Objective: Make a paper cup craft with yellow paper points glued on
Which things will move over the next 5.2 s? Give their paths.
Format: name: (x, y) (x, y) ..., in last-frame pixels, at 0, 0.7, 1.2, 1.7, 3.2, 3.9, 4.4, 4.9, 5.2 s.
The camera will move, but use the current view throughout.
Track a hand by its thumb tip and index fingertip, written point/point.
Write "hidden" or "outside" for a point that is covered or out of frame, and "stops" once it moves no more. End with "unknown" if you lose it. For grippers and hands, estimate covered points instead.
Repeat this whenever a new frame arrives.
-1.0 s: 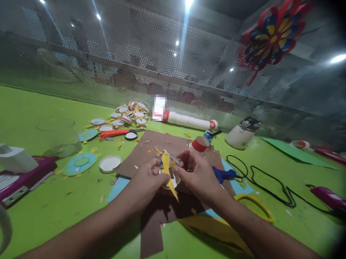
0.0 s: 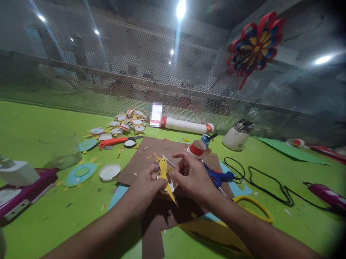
left hand: (172, 182)/(168, 171) (168, 185)/(169, 173) (168, 186)/(169, 172) (167, 186)/(168, 176) (170, 186)/(173, 173) (171, 181)/(175, 172) (174, 178)/(172, 166) (179, 178)/(177, 165) (179, 178)/(172, 161)
right hand: (174, 173)/(171, 158) (176, 176)/(169, 158) (176, 176)/(168, 158) (177, 178)/(168, 159) (174, 176)/(168, 157) (174, 175)/(171, 158) (170, 173)/(172, 156) (174, 164)/(173, 158) (176, 167)/(173, 160)

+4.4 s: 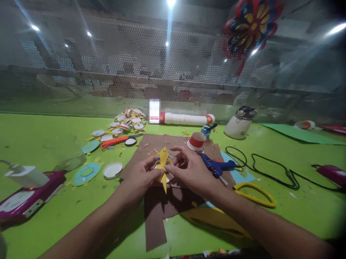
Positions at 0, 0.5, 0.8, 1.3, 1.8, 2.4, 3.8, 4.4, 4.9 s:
white paper cup base with yellow paper turtle cutout: (164, 170) (166, 171) (166, 171) (163, 169) (155, 161) (157, 162) (162, 169) stops
blue hot glue gun: (215, 166) (215, 166) (215, 166) (215, 166) (215, 166) (215, 166) (189, 175) stops
left hand: (170, 171)/(169, 160) (174, 170)/(173, 159) (174, 171)/(168, 155) (169, 171)/(167, 159) (161, 166)/(163, 154) (162, 170)/(164, 158) (165, 170)/(165, 166) stops
right hand: (167, 167)/(168, 150) (170, 157)/(169, 152) (171, 160)/(168, 154) (179, 149)/(173, 149) (197, 135)/(202, 139) (236, 168)/(226, 160) (199, 192)/(186, 167) (201, 193)/(186, 169) (202, 192)/(188, 168)

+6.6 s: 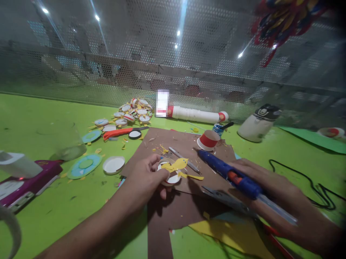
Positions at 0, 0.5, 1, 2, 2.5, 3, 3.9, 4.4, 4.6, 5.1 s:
white paper cup base with yellow paper turtle cutout: (170, 171) (172, 169) (171, 175) (171, 176) (176, 179) (178, 186) (178, 189) stops
blue hot glue gun: (229, 175) (236, 177) (260, 187) stops
left hand: (172, 175)/(173, 168) (176, 173)/(176, 161) (181, 179)/(178, 171) (179, 180)/(177, 172) (178, 178)/(178, 173) (183, 178)/(180, 180) (181, 178)/(179, 182) (181, 181)/(179, 183) stops
right hand: (239, 193)/(226, 170) (255, 179)/(237, 169) (180, 176)/(183, 181) (180, 175)/(181, 180) (187, 181)/(191, 183) (185, 179)/(191, 180) (190, 176)/(191, 181) stops

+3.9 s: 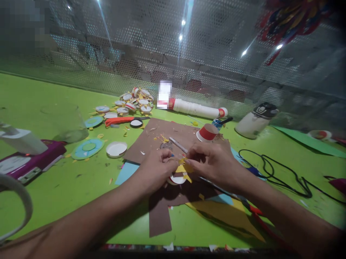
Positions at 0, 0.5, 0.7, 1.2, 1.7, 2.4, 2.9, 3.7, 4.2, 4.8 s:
white paper cup base with yellow paper turtle cutout: (178, 172) (178, 173) (179, 174) (178, 173) (178, 174) (179, 173) (180, 171) (178, 164) (175, 162) (174, 165)
blue hot glue gun: (252, 171) (252, 171) (252, 171) (252, 171) (252, 171) (252, 171) (244, 169) (234, 166) (229, 166) (253, 154)
left hand: (182, 163)/(179, 166) (181, 165)/(180, 167) (180, 165)/(180, 167) (182, 166)/(180, 168) (183, 166)/(181, 168) (183, 169)/(184, 168) (183, 168)/(184, 165) (178, 168)/(181, 154) (177, 163)/(176, 148) (174, 160)/(177, 150)
right hand: (190, 161)/(190, 165) (189, 160)/(190, 165) (188, 160)/(189, 165) (188, 161)/(189, 166) (189, 161)/(189, 165) (187, 164)/(178, 155) (195, 160)/(185, 151) (237, 160)/(232, 162) (246, 175)/(229, 163) (258, 169)/(248, 158)

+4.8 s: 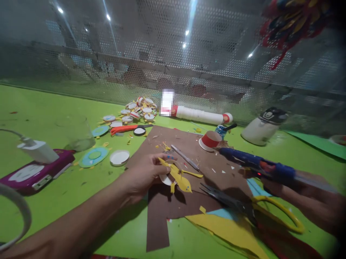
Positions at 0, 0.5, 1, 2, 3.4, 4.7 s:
white paper cup base with yellow paper turtle cutout: (173, 175) (174, 179) (175, 181) (176, 181) (176, 180) (176, 185)
blue hot glue gun: (258, 165) (214, 173) (210, 177) (207, 178) (209, 177) hidden
left hand: (173, 170)/(177, 159) (180, 175)/(178, 165) (179, 179)/(180, 162) (178, 177)/(176, 160) (177, 179)/(177, 163) (180, 185)/(183, 164)
right hand: (265, 182)/(253, 168) (227, 191)/(207, 170) (225, 195)/(203, 180) (221, 196)/(201, 181) (223, 195)/(204, 179) (186, 183)/(186, 191)

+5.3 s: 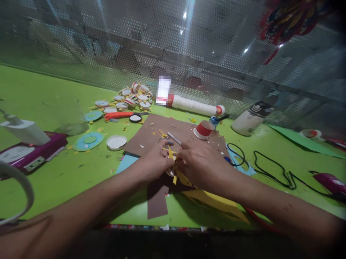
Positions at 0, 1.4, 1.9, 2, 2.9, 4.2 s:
white paper cup base with yellow paper turtle cutout: (173, 165) (171, 158) (175, 163) (176, 164) (177, 167) (176, 168)
left hand: (176, 165)/(177, 145) (177, 159)/(172, 142) (177, 163)/(176, 145) (178, 165)/(177, 146) (180, 166)/(179, 146) (181, 170)/(183, 151)
right hand: (183, 162)/(181, 167) (181, 150)/(177, 153) (185, 151)/(186, 154) (184, 154)/(185, 157) (180, 162)/(189, 166) (179, 157)/(179, 158)

